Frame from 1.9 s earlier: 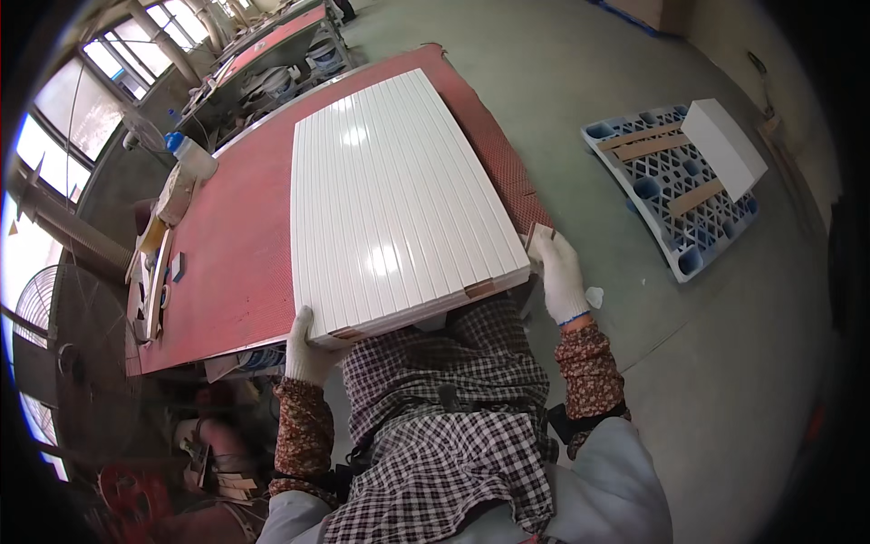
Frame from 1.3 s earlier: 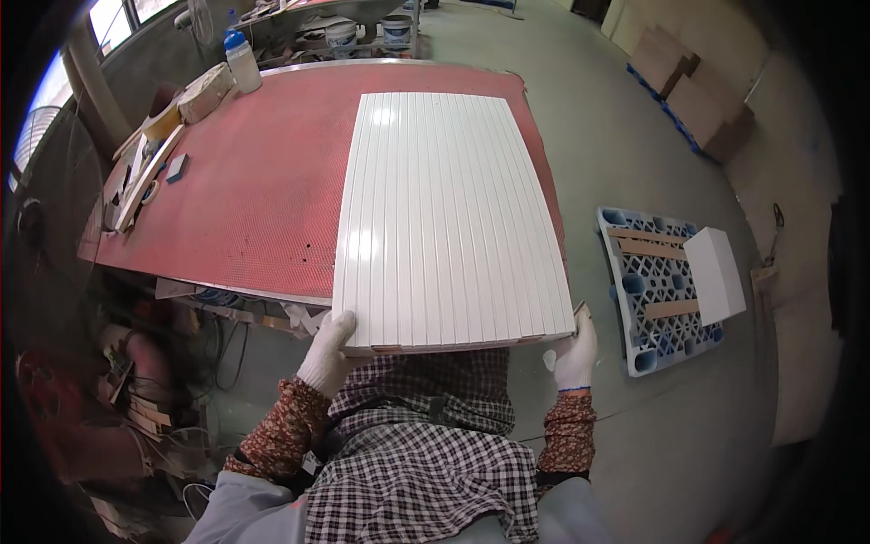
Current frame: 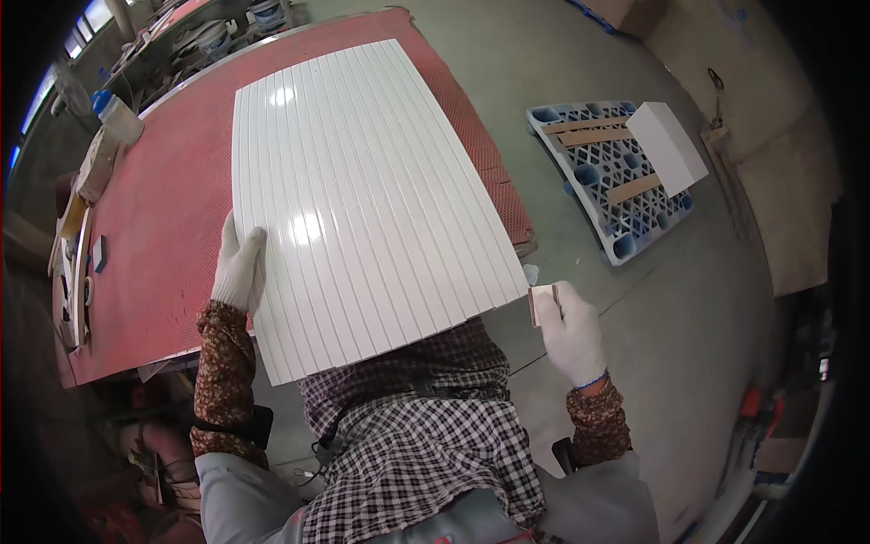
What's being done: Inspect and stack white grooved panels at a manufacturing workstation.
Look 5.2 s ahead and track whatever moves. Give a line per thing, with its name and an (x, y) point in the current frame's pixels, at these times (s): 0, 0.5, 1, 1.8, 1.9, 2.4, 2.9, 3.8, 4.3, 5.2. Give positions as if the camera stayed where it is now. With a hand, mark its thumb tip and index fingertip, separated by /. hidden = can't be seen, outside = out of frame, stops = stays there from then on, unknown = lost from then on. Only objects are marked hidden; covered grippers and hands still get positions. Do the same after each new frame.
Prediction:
stack of white grooved panels: (360, 199) (363, 193) (352, 181) (335, 167) (334, 163) (340, 185) (356, 197) (348, 197) (342, 164) (343, 183)
small sanding block: (544, 302) (542, 307) (480, 147) (463, 121) (461, 118) (451, 104) (540, 366) (507, 248) (418, 52) (441, 77)
left hand: (258, 227)/(240, 211) (250, 193)/(231, 176) (244, 206)/(231, 184) (247, 257)/(231, 215) (246, 251)/(232, 207) (242, 217)/(233, 191) (245, 206)/(244, 174) (236, 219)/(235, 189) (249, 234)/(239, 196) (241, 226)/(236, 190)
right hand: (542, 293)/(540, 298) (540, 301)/(553, 309) (476, 149)/(495, 155) (401, 32)/(409, 34) (393, 25)/(410, 29) (445, 100)/(464, 110) (533, 360)/(546, 364) (501, 245)/(516, 251) (413, 48)/(428, 53) (435, 71)/(453, 78)

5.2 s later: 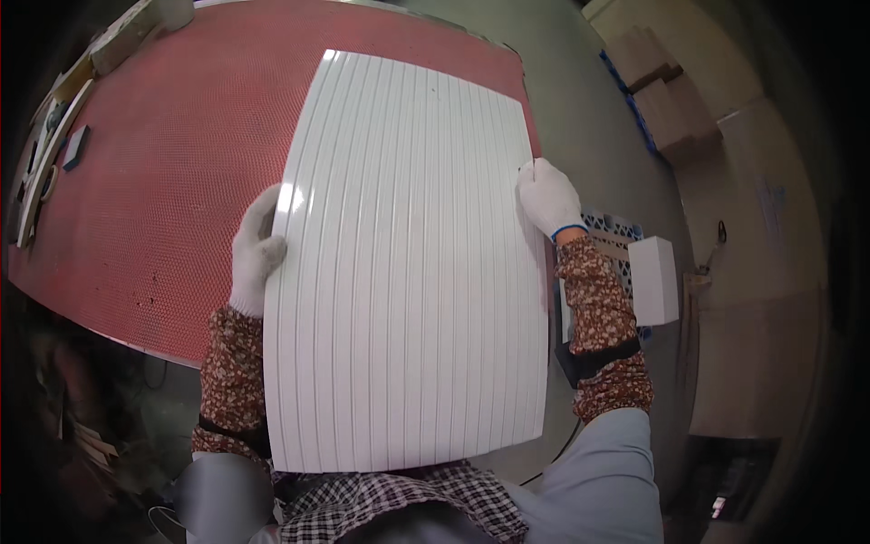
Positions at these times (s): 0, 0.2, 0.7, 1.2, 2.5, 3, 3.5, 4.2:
stack of white grooved panels: (411, 245) (401, 247) (401, 259) (403, 251) (394, 223) (390, 228) (402, 255) (405, 253)
small sanding block: (526, 171) (525, 259) (505, 438) (510, 417) hidden hidden (515, 337) (505, 420)
left hand: (285, 242)/(284, 188) (278, 224)/(278, 175) (280, 216)/(284, 177) (279, 207)/(286, 172) (279, 254)/(274, 206) (281, 251)/(280, 197) (283, 218)/(284, 178) (286, 207)/(290, 168)
right hand: (527, 167)/(533, 176) (526, 257)/(534, 265) (503, 433)/(508, 441) (506, 413)/(512, 424) (494, 96)/(500, 103) (502, 105)/(506, 109) (512, 337)/(521, 339) (501, 415)/(504, 424)

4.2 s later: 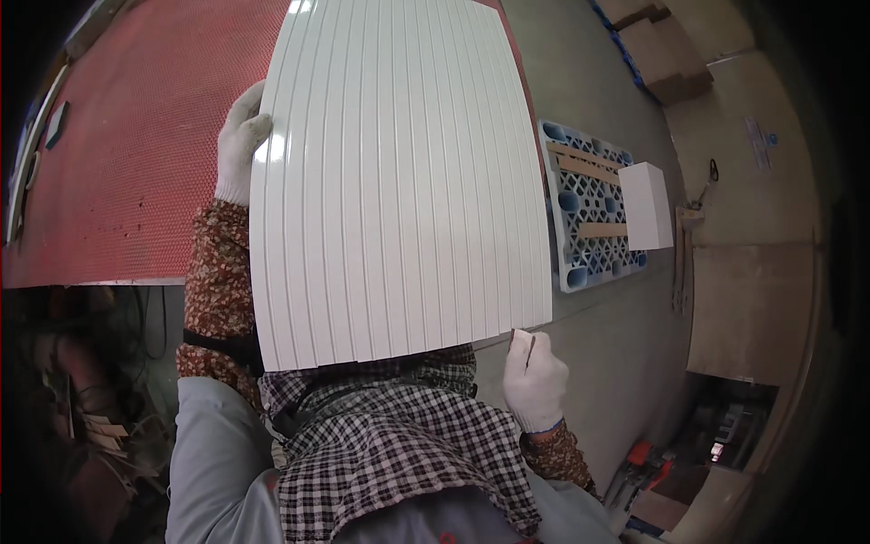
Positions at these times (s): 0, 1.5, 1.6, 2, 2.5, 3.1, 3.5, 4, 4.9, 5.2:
stack of white grooved panels: (400, 160) (392, 154) (393, 154) (390, 161) (392, 154) (404, 149) (400, 120) (408, 170) (389, 169) (396, 162)
small sanding block: (522, 343) (489, 44) (493, 53) (509, 247) (515, 339) (509, 237) (489, 35) (500, 121) (502, 345) (497, 346)
left hand: (270, 117)/(274, 84) (278, 175)/(273, 125) (281, 169)/(276, 120) (265, 137)/(261, 104) (270, 126)/(270, 98) (273, 129)/(271, 94) (278, 138)/(275, 94) (297, 221)/(287, 153) (269, 135)/(268, 106) (271, 129)/(270, 101)
right hand: (517, 337)/(521, 348) (492, 41)/(498, 49) (498, 49)/(503, 57) (507, 245)/(515, 253) (510, 337)/(518, 350) (505, 233)/(514, 244) (491, 32)/(498, 41) (490, 21)/(492, 26) (495, 341)/(503, 350) (490, 343)/(499, 356)

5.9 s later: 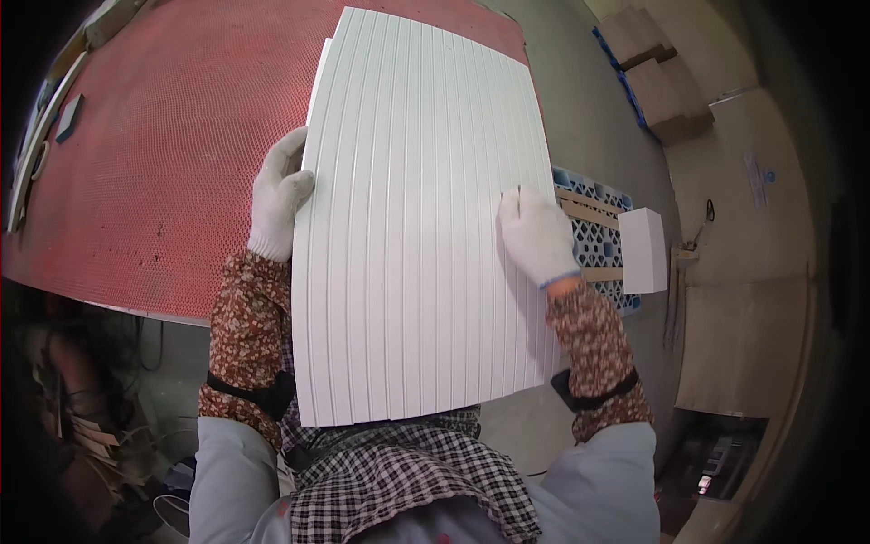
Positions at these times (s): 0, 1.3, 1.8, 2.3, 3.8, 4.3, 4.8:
stack of white grooved panels: (427, 201) (415, 205) (413, 215) (398, 209) (428, 240) (433, 214) (416, 208)
small sanding block: (510, 199) (505, 228) (486, 405) (479, 361) (517, 112) (508, 320) (579, 367)
left hand: (309, 178)/(304, 133) (305, 173)/(297, 133) (298, 174)/(297, 140) (285, 179)/(283, 148) (331, 251)/(323, 191) (321, 174)/(314, 135) (321, 164)/(309, 133)
right hand: (509, 196)/(517, 207) (503, 227)/(510, 238) (475, 397)/(482, 408) (474, 355)/(482, 362) (518, 105)/(525, 111) (506, 320)/(512, 326) (556, 365)/(555, 361)

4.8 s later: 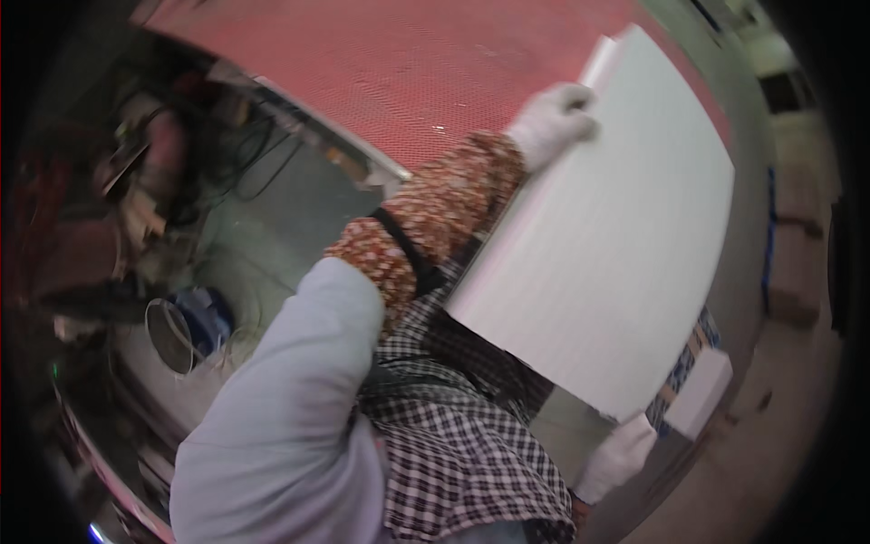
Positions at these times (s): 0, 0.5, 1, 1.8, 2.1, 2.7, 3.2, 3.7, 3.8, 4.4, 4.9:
stack of white grooved panels: (625, 218) (631, 242) (623, 231) (576, 210) (562, 204) (567, 200) (621, 235) (619, 226) (620, 224) (640, 211) (644, 190)
small sanding block: (642, 426) (671, 381) (666, 386) (600, 385) (587, 376) (596, 379) (660, 316) (590, 407) (589, 406) (701, 198) (690, 236)
left hand: (585, 133)/(578, 103) (620, 166)/(603, 123) (617, 167)/(603, 126) (506, 122)/(504, 105) (486, 123)/(482, 105) (490, 126)/(479, 95) (572, 144)/(569, 104) (576, 126)/(575, 93) (573, 128)/(573, 92) (566, 159)/(568, 112) (575, 164)/(573, 117)
right hand: (630, 412)/(626, 411) (674, 372)/(665, 382) (662, 380)/(667, 377) (604, 377)/(598, 387) (591, 370)/(587, 380) (599, 373)/(597, 382) (658, 318)/(653, 326) (591, 401)/(587, 412) (591, 400)/(587, 411) (702, 195)/(699, 207) (715, 141)/(713, 150)

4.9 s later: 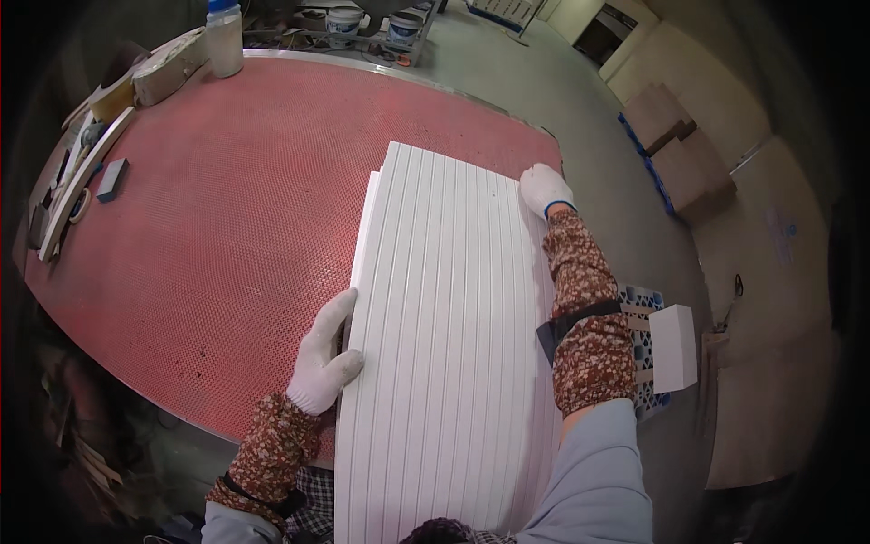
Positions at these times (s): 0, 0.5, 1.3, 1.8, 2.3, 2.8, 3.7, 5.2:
stack of white grooved panels: (451, 320) (467, 354) (449, 343) (465, 346) (448, 322) (472, 344) (479, 375) (475, 364)
small sanding block: (541, 303) (544, 362) (506, 498) (532, 355) (538, 303) (541, 254) (545, 509) (539, 323)
left hand: (360, 355)/(348, 290) (359, 337)/(348, 278) (345, 300)/(337, 253) (359, 338)/(351, 276) (360, 360)/(348, 295) (368, 346)/(356, 279) (368, 382)/(338, 324) (403, 325)/(388, 264)
right hand: (527, 173)/(532, 181) (543, 365)/(545, 369) (502, 496)/(507, 503) (531, 352)/(538, 359) (520, 178)/(524, 183) (539, 252)/(544, 259) (552, 502)/(540, 510) (532, 330)/(541, 333)

